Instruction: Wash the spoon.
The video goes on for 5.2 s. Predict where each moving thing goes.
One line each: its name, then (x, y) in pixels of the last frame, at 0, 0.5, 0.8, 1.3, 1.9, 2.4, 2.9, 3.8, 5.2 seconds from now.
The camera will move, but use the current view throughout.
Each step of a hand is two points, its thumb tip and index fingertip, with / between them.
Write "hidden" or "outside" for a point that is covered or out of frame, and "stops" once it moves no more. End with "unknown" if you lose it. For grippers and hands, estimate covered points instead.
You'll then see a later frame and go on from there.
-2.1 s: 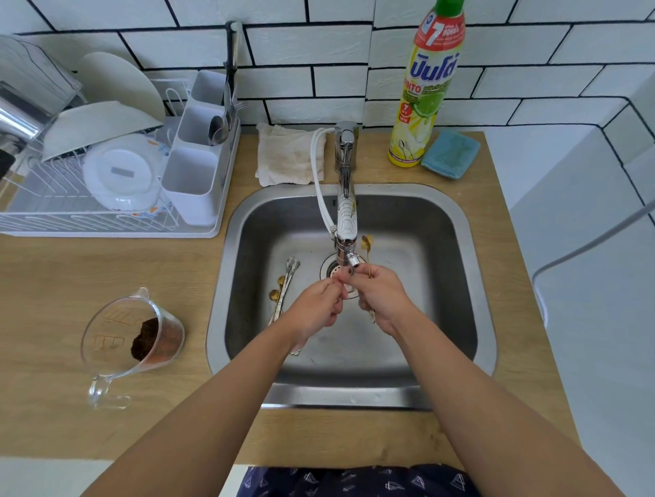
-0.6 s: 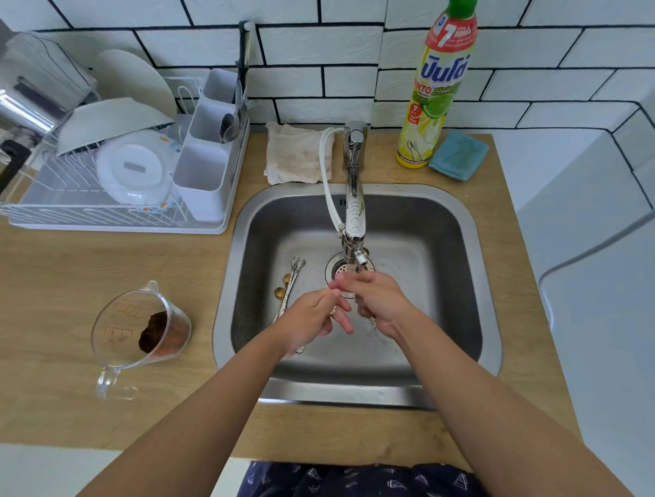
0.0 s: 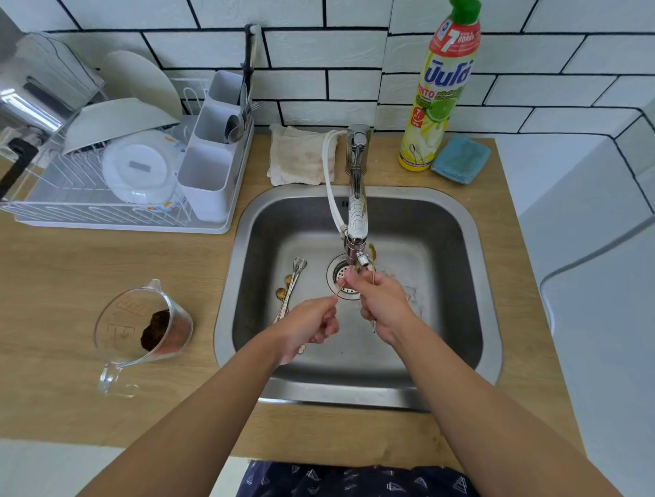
small gold spoon: (372, 277) (370, 280) (373, 274) (375, 275) (377, 276) (373, 277) (369, 277) hidden (402, 264)
small gold spoon: (340, 289) (341, 292) (341, 294) (338, 297) (341, 300) (334, 303) (333, 294) (332, 297) (375, 263)
left hand: (337, 296)/(328, 317) (339, 294)/(336, 317) (334, 301)/(347, 313) (331, 306)/(328, 320) (335, 308)/(341, 324) (330, 308)/(334, 324) (329, 302)/(335, 318) (332, 305)/(330, 324) (352, 273)/(358, 290)
right hand: (345, 274)/(343, 282) (337, 281)/(343, 280) (339, 283)/(355, 280) (340, 278)/(346, 280) (352, 271)/(353, 282) (350, 265)/(343, 280) (353, 268)/(344, 271) (338, 274)/(339, 278) (379, 251)/(376, 263)

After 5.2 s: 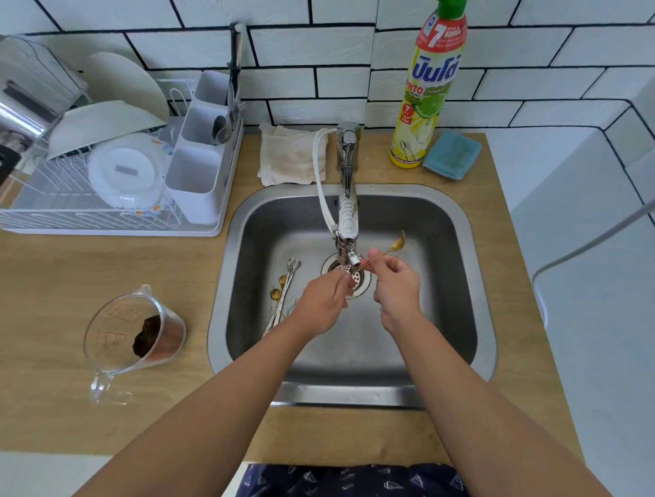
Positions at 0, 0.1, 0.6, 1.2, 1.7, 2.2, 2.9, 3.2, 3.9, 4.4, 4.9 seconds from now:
small gold spoon: (395, 262) (396, 262) (391, 260) (394, 263) (389, 266) (391, 265) (394, 282) (397, 288) (368, 265) (354, 286) (366, 278)
small gold spoon: (368, 262) (368, 262) (361, 265) (370, 260) (367, 259) (390, 264) (396, 282) (399, 288) (370, 268) (368, 274) (367, 280)
small gold spoon: (286, 305) (286, 305) (286, 305) (286, 305) (286, 305) (286, 305) (286, 305) (284, 315) (336, 291) (326, 295) (332, 301)
left hand: (346, 273)/(352, 289) (348, 270)/(353, 294) (353, 266)/(346, 298) (349, 274)/(351, 292) (349, 278)/(353, 284) (345, 313)/(342, 329) (278, 309)/(276, 305) (301, 303)/(298, 308) (341, 298)/(345, 315) (329, 302)/(330, 317) (329, 307)/(326, 324)
right hand: (372, 250)/(369, 262) (371, 248)/(369, 260) (363, 252)/(363, 263) (366, 251)/(364, 259) (363, 252)/(363, 261) (388, 248)/(379, 259) (390, 264)/(373, 269) (389, 268)/(373, 275) (349, 262)/(341, 265) (327, 276)/(331, 275) (336, 273)/(340, 287)

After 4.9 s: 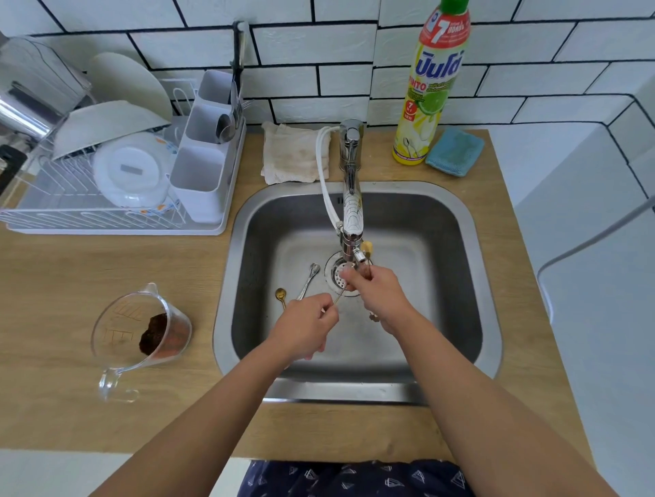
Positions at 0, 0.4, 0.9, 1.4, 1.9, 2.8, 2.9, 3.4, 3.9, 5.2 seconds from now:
small gold spoon: (370, 275) (368, 277) (369, 272) (368, 270) (369, 270) (392, 268) (400, 266) (407, 263) (408, 259) (402, 255)
small gold spoon: (372, 277) (372, 277) (372, 277) (371, 273) (374, 274) (394, 270) (401, 268) (408, 266) (410, 262) (403, 258)
small gold spoon: (339, 296) (337, 296) (334, 301) (338, 295) (332, 296) (363, 265) (368, 264) (375, 261) (376, 257) (375, 252)
left hand: (334, 304)/(331, 321) (334, 300)/(331, 316) (335, 307)/(341, 324) (332, 297)/(340, 317) (335, 300)/(345, 311) (342, 269)/(345, 281) (355, 260)/(349, 283) (360, 265)/(357, 276) (353, 271)/(358, 280) (353, 267)/(354, 290)
right hand: (341, 270)/(344, 285) (343, 266)/(344, 282) (348, 265)/(343, 273) (355, 260)/(342, 266) (348, 264)/(349, 273) (374, 250)/(366, 261) (381, 250)/(372, 260) (387, 248)/(381, 259) (380, 246)/(381, 255) (374, 241)/(375, 250)

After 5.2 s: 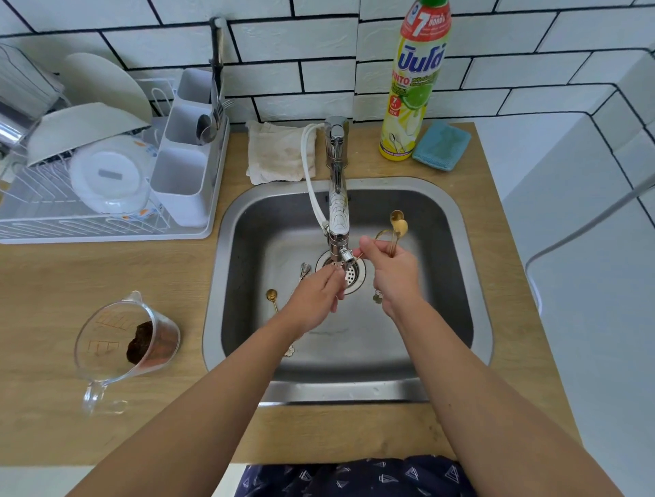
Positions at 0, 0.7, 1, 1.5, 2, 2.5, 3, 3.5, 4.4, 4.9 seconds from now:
small gold spoon: (391, 252) (360, 270) (357, 275) (366, 270) (369, 268) (369, 265) (351, 280) (358, 271) (387, 264) (377, 271)
small gold spoon: (392, 255) (364, 273) (360, 279) (368, 273) (371, 272) (371, 268) (352, 281) (360, 273) (388, 266) (380, 273)
small gold spoon: (360, 253) (330, 277) (332, 287) (334, 284) (337, 284) (333, 293) (320, 294) (332, 284) (387, 266) (378, 273)
left hand: (342, 266)/(345, 289) (326, 280)/(330, 291) (330, 286)/(342, 301) (323, 293)/(327, 308) (326, 296)/(328, 309) (326, 297)/(336, 313) (313, 302)/(305, 326) (325, 289)/(334, 307) (277, 312)/(269, 303) (294, 300)/(294, 312)
right hand: (363, 239)/(364, 248) (335, 264)/(336, 269) (327, 273)/(328, 280) (335, 267)/(334, 275) (338, 264)/(337, 269) (339, 267)/(347, 253) (330, 266)/(321, 272) (335, 261)/(329, 269) (382, 247)/(370, 258) (351, 262)/(355, 264)

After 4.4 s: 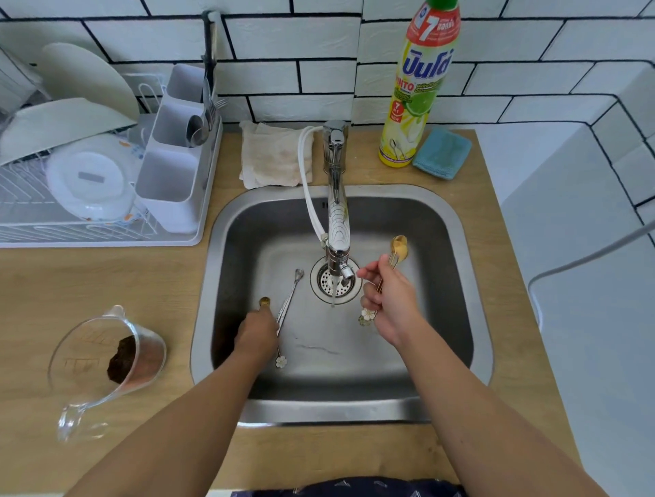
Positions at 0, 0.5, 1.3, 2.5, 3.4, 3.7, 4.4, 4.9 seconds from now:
small gold spoon: (386, 276) (375, 283) (350, 285) (358, 281) (354, 287) (343, 295) (398, 267) (396, 274)
small gold spoon: (387, 278) (379, 285) hidden (361, 283) (356, 289) (344, 296) (400, 272) (398, 277)
small gold spoon: (386, 278) (377, 285) hidden (359, 283) (355, 289) (343, 296) (399, 269) (397, 275)
slim silver spoon: (286, 307) (291, 305) (317, 315) (318, 310) (311, 309) (307, 313) (364, 274) (361, 275)
left hand: (270, 321)/(261, 311) (289, 311)/(288, 324) (318, 322)/(321, 340) (316, 310)/(307, 333) (309, 317)/(311, 336) (308, 313)/(313, 342) (344, 286)/(352, 299) (336, 286)/(340, 306)
right hand: (380, 258)/(368, 270) (349, 273)/(352, 275) (317, 298)/(334, 285) (334, 275)/(337, 282) (326, 281)/(327, 285) (319, 281)/(316, 297) (382, 249)/(373, 259) (379, 254)/(370, 264)

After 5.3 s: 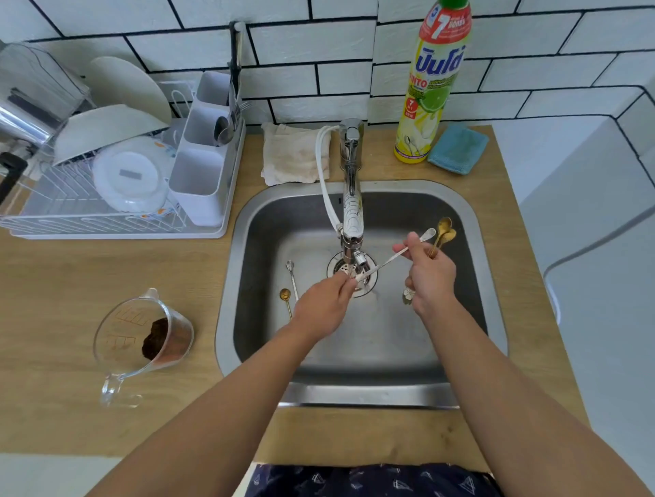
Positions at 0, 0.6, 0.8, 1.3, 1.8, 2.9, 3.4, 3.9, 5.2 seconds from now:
small gold spoon: (429, 255) (414, 261) (410, 265) (368, 279) (391, 270) (402, 264) (348, 285) (405, 267) (381, 271)
small gold spoon: (431, 259) (416, 264) (412, 269) (370, 281) (394, 274) (404, 268) (349, 286) (406, 268) (383, 273)
small gold spoon: (430, 257) (415, 262) (411, 267) (369, 280) (393, 272) (403, 267) (348, 286) (405, 268) (382, 272)
slim silver spoon: (387, 262) (379, 261) (375, 262) (340, 287) (343, 289) (372, 271) (333, 299) (398, 272) (380, 279)
slim silver utensil: (296, 294) (296, 294) (296, 294) (296, 294) (296, 294) (296, 294) (296, 294) (295, 296) (335, 309)
left hand: (355, 278)/(348, 291) (364, 263)/(356, 299) (353, 274)/(363, 284) (334, 282)/(338, 308) (326, 293)/(323, 316) (368, 269)/(373, 284) (331, 304)/(339, 313) (309, 297)/(300, 300) (338, 306)/(338, 315)
right hand: (413, 235)/(403, 247) (388, 246)/(386, 257) (383, 251)/(380, 257) (337, 276)/(340, 283) (359, 262)/(359, 269) (378, 254)/(373, 253) (329, 273)/(319, 289) (397, 249)/(388, 265) (349, 271)/(356, 272)

